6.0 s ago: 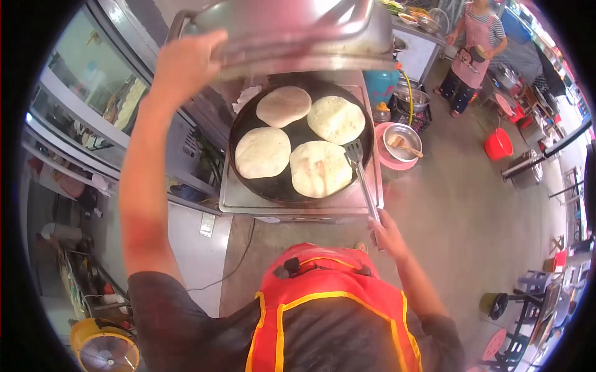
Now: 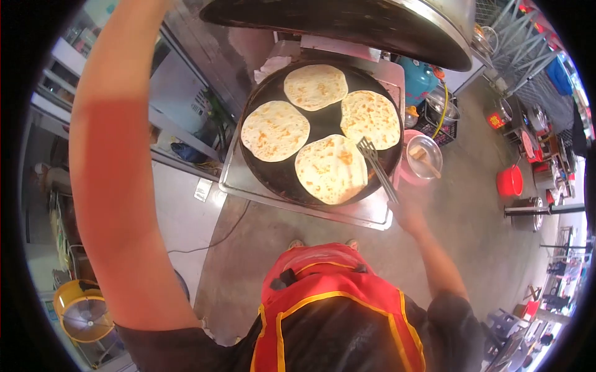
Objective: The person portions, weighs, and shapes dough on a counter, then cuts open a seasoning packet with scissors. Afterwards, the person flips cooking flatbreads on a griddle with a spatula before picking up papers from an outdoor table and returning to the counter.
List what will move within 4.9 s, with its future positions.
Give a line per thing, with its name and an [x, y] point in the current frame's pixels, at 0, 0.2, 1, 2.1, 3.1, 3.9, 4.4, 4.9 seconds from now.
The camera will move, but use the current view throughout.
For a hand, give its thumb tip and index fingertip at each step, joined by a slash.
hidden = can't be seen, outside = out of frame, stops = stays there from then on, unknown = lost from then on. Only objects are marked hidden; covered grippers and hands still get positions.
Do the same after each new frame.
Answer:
domed steel griddle lid: hidden [340, 19] [345, 8] [322, 115] [308, 115] stops
metal slotted spatula tongs: hidden [374, 181] [384, 172] [427, 267] [434, 173] hidden hidden hidden

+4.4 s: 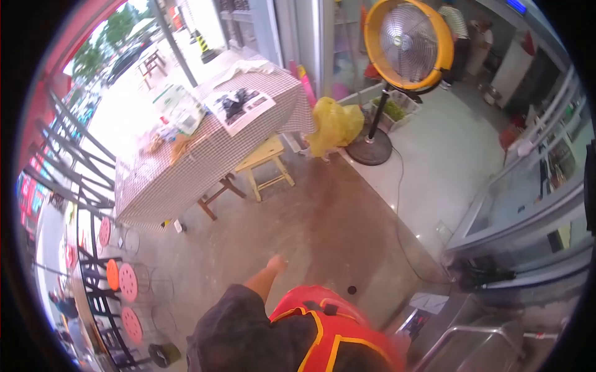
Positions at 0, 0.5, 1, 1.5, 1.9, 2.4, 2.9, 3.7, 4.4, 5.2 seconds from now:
small torn piece of printed paper: hidden hidden hidden hidden hidden hidden hidden [269, 110] [359, 116] [477, 143]
left hand: [286, 268]/[282, 264] [290, 275]/[287, 279] [302, 258]/[299, 258] [270, 216]/[270, 220] [254, 165]/[252, 167] [247, 107]/[245, 104] [253, 98]/[259, 89] [252, 100]/[257, 88] [298, 97]/[300, 90] [472, 140]/[470, 143]
right hand: [396, 335]/[395, 333] [408, 298]/[405, 302] [408, 300]/[407, 295] [389, 250]/[392, 250] [321, 146]/[321, 146] [267, 100]/[269, 103] [263, 95]/[266, 97] [277, 108]/[278, 108] [365, 117]/[367, 119] [485, 147]/[485, 150]

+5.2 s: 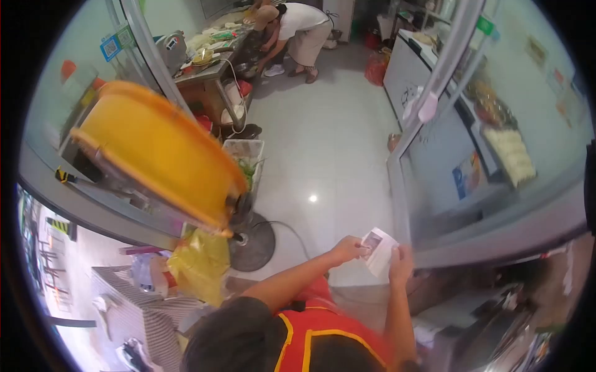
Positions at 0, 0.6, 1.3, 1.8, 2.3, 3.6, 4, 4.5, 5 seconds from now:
small torn piece of printed paper: [378, 251] [374, 120] [269, 51] [235, 37] [214, 41] stops
left hand: [369, 251]/[368, 253] [365, 119]/[364, 125] [268, 57]/[269, 58] [234, 41]/[234, 43] [209, 45]/[210, 46] [234, 33]/[233, 36] stops
right hand: [395, 249]/[397, 249] [382, 121]/[382, 124] [369, 107]/[368, 108] [323, 60]/[322, 61] [293, 45]/[293, 46] [223, 33]/[223, 37] stops

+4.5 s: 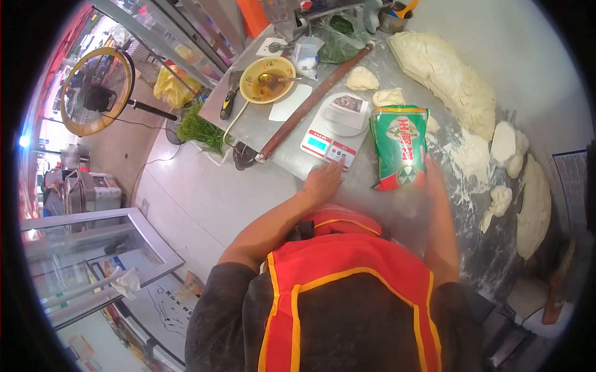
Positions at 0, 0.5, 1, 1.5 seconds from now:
left hand: [340, 180]/[342, 158] [354, 178]/[352, 165] [380, 159]/[380, 154] [379, 146]/[388, 145]

